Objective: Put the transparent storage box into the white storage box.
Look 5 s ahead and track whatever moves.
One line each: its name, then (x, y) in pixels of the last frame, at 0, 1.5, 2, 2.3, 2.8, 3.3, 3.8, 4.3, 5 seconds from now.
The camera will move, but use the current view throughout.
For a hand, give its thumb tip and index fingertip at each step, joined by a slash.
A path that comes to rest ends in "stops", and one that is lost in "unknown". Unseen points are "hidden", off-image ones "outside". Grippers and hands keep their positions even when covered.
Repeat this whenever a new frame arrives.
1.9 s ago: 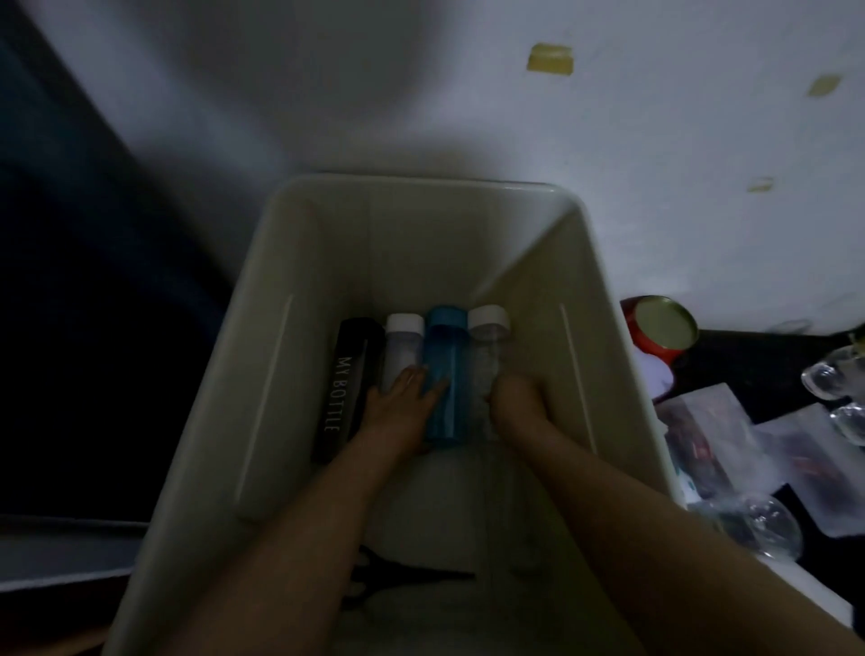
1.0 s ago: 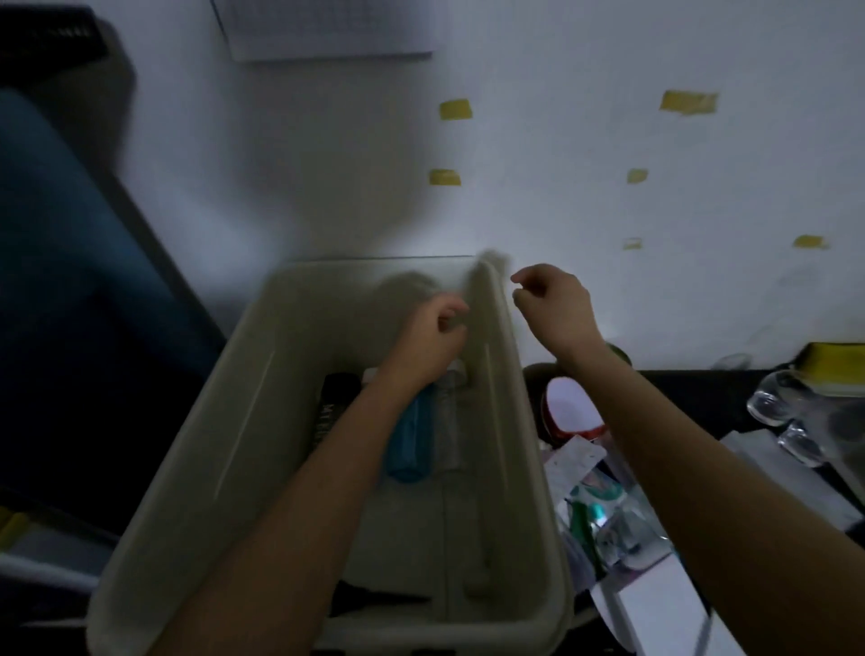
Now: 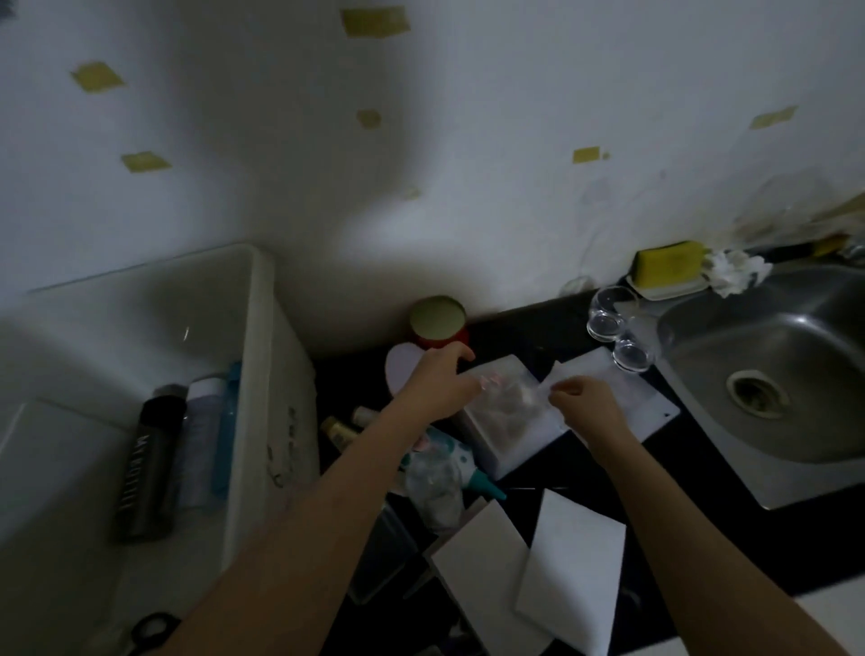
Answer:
frosted pouch of tea bags with red and white tags: (508, 413) (493, 364) (300, 217) (86, 276) (109, 377) (167, 367) (157, 373) (144, 364) (144, 364)
left hand: (479, 377)/(469, 352) (444, 320)/(442, 308) (219, 261)/(195, 260) (13, 349)/outside (58, 416)/(54, 411) (123, 395)/(111, 387) (127, 380)/(115, 371) (154, 329)/(158, 308) (520, 303)/(522, 281)
right hand: (554, 399)/(546, 396) (532, 382)/(530, 371) (382, 251)/(355, 238) (166, 289)/(120, 280) (132, 354)/(142, 350) (175, 375)/(185, 359) (167, 363)/(190, 358) (195, 295)/(203, 289) (610, 286)/(604, 277)

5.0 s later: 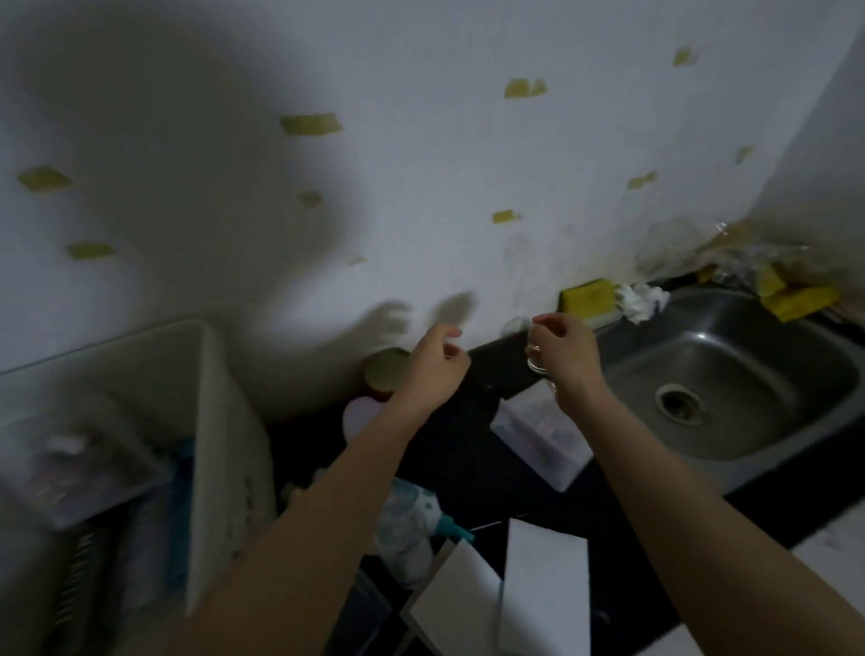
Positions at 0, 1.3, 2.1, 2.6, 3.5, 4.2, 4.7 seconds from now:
frosted pouch of tea bags with red tags: (543, 433) (552, 432) (475, 369) (176, 307) (60, 502) (87, 509) (72, 512)
left hand: (461, 348)/(460, 329) (522, 388)/(525, 396) (446, 355)/(422, 349) (101, 315)/(67, 314) (6, 523)/(14, 527) (62, 526)/(61, 523) (7, 508)/(0, 514)
right hand: (534, 326)/(529, 318) (583, 442)/(586, 450) (516, 374)/(516, 368) (267, 309)/(257, 301) (80, 467)/(80, 465) (90, 477)/(107, 477) (104, 478)/(98, 492)

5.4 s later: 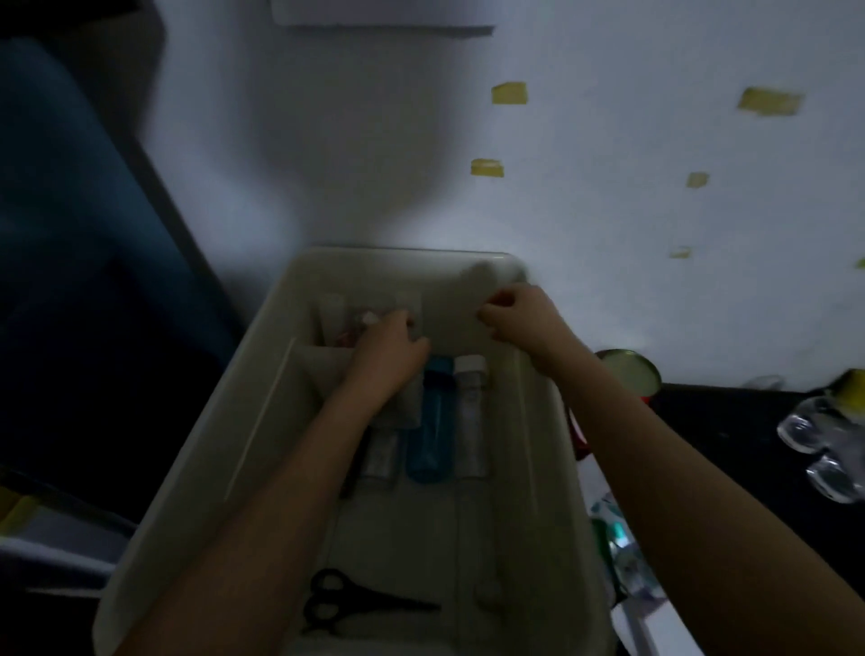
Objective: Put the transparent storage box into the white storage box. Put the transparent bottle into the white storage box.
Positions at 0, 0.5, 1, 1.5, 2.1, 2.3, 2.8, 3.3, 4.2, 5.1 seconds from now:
clear plastic bottle with small white cap: (673, 557) (673, 557) (680, 570) (693, 495) (667, 347) (616, 314) (402, 382) (365, 487) (467, 518) (493, 501)
left hand: (424, 337)/(413, 321) (725, 465)/(694, 446) (710, 577)/(688, 530) (721, 473)/(685, 448) (658, 352)/(653, 306) (592, 327)/(583, 270) (394, 439)/(395, 367) (337, 455)/(349, 433) (373, 474)/(380, 441) (444, 403)/(449, 379)
right hand: (478, 310)/(481, 318) (714, 426)/(712, 439) (736, 510)/(725, 512) (701, 481)/(692, 495) (705, 340)/(666, 343) (672, 296)/(635, 288) (426, 303)/(432, 310) (366, 452)/(381, 435) (467, 478)/(476, 435) (490, 341)/(496, 347)

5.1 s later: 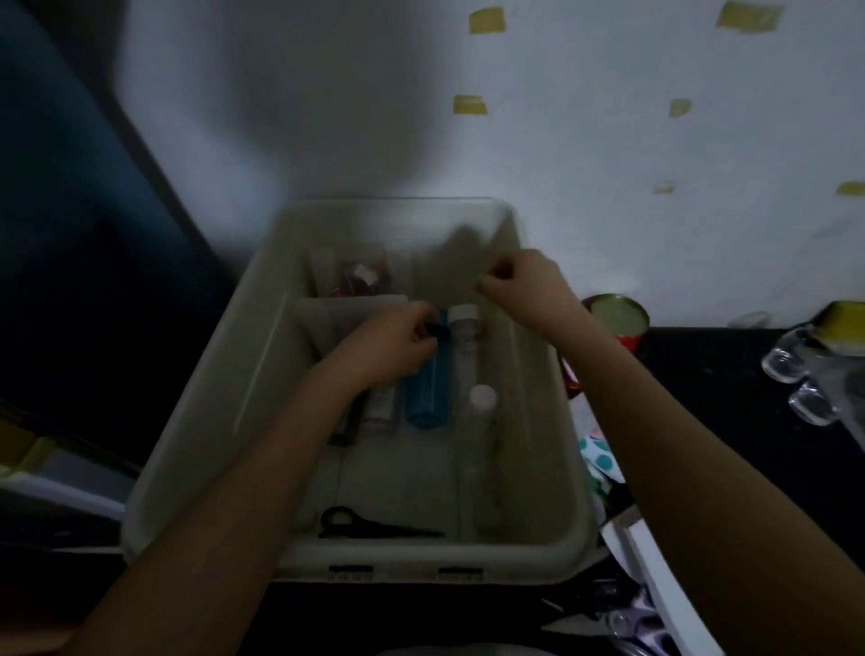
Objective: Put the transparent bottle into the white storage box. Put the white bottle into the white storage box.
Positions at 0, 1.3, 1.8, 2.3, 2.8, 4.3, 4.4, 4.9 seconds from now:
white bottle with teal dots and nozzle: (600, 454) (608, 454) (633, 418) (681, 340) (673, 172) (435, 432) stops
left hand: (436, 337)/(440, 317) (608, 453)/(603, 430) (645, 445)/(613, 400) (710, 370)/(661, 314) (698, 226)/(659, 139) (438, 457)/(429, 423) stops
right hand: (478, 274)/(484, 281) (644, 475)/(641, 452) (663, 404)/(696, 399) (711, 312)/(750, 320) (725, 123)/(714, 91) (433, 396)/(438, 389) (431, 405)/(437, 392) (434, 415)/(437, 394)

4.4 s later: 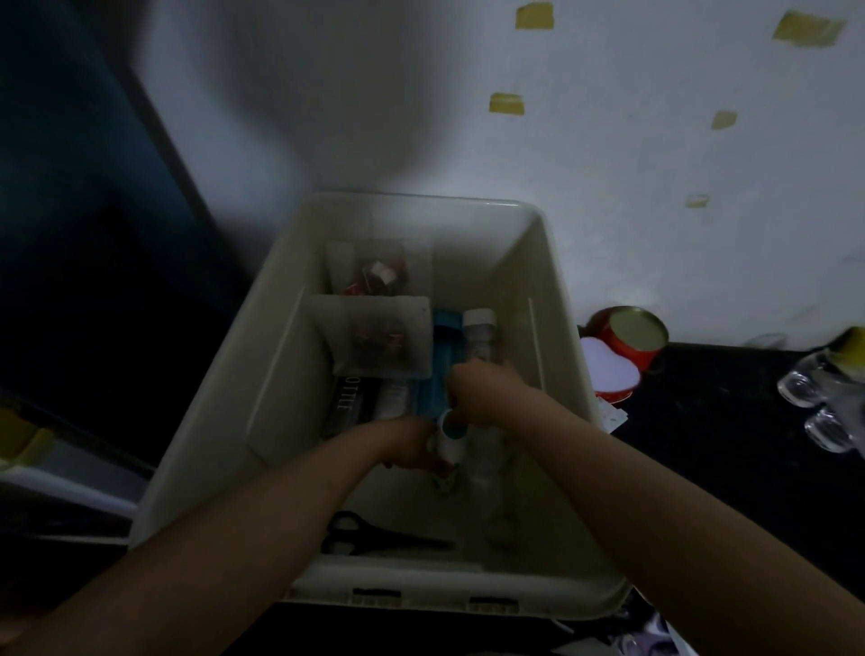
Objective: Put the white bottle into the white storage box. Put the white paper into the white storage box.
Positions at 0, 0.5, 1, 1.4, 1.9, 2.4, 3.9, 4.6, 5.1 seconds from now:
white paper pad with pink edge: (682, 574) (682, 574) (682, 574) (682, 574) (682, 574) (682, 574) (692, 508) (719, 467) (726, 423)
plain white paper pad: (834, 595) (834, 595) (834, 595) (834, 595) (834, 595) (834, 595) (834, 595) (834, 595) (821, 546)
left hand: (452, 467)/(442, 428) (455, 465)/(446, 433) (425, 431)/(419, 418) (527, 275)/(527, 255) (814, 324)/(795, 299) (852, 394)/(824, 371) (662, 464)/(658, 451) (685, 428)/(684, 432) (674, 375)/(674, 389)
right hand: (449, 413)/(454, 399) (452, 424)/(454, 402) (461, 341)/(467, 343) (576, 256)/(568, 250) (837, 335)/(825, 334) outside (701, 469)/(688, 451) (737, 442)/(730, 425) (739, 514)/(718, 494)

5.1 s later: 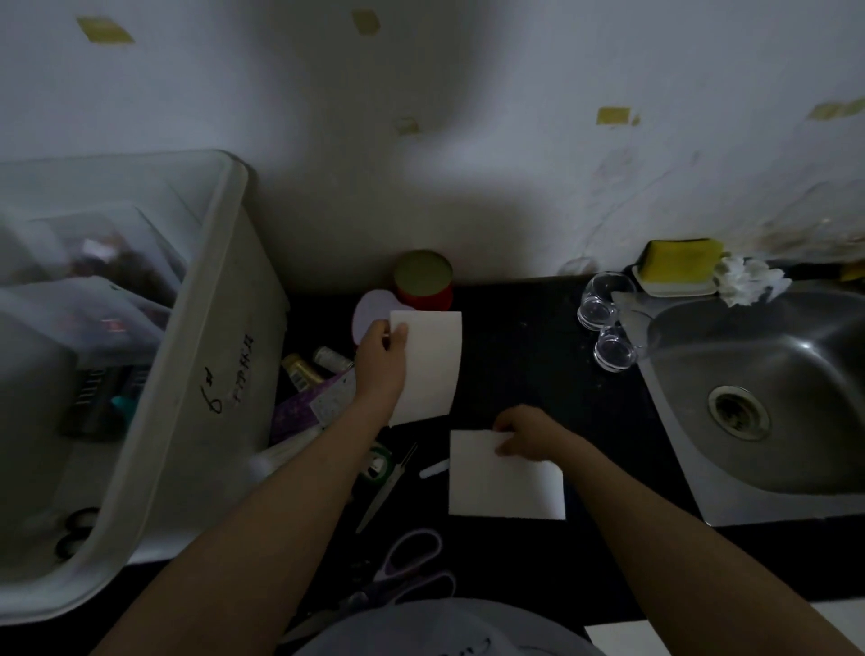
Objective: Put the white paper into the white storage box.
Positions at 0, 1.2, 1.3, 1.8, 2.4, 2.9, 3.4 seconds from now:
white paper pad with pink edge: (426, 365) (412, 345) (407, 349) (431, 363) (493, 400) (564, 457) (544, 377)
plain white paper pad: (506, 475) (474, 343) (463, 348) (448, 366) (507, 409) (567, 465) (550, 390)
left hand: (399, 321)/(405, 335) (397, 280)/(409, 297) (399, 281)/(413, 307) (435, 304)/(424, 302) (466, 401)/(454, 395) (551, 456)/(549, 440) (537, 342)/(515, 322)
right hand: (496, 448)/(491, 430) (501, 324)/(496, 311) (492, 332)/(490, 318) (478, 338)/(474, 326) (523, 410)/(525, 385) (585, 460)/(589, 439) (566, 379)/(574, 358)

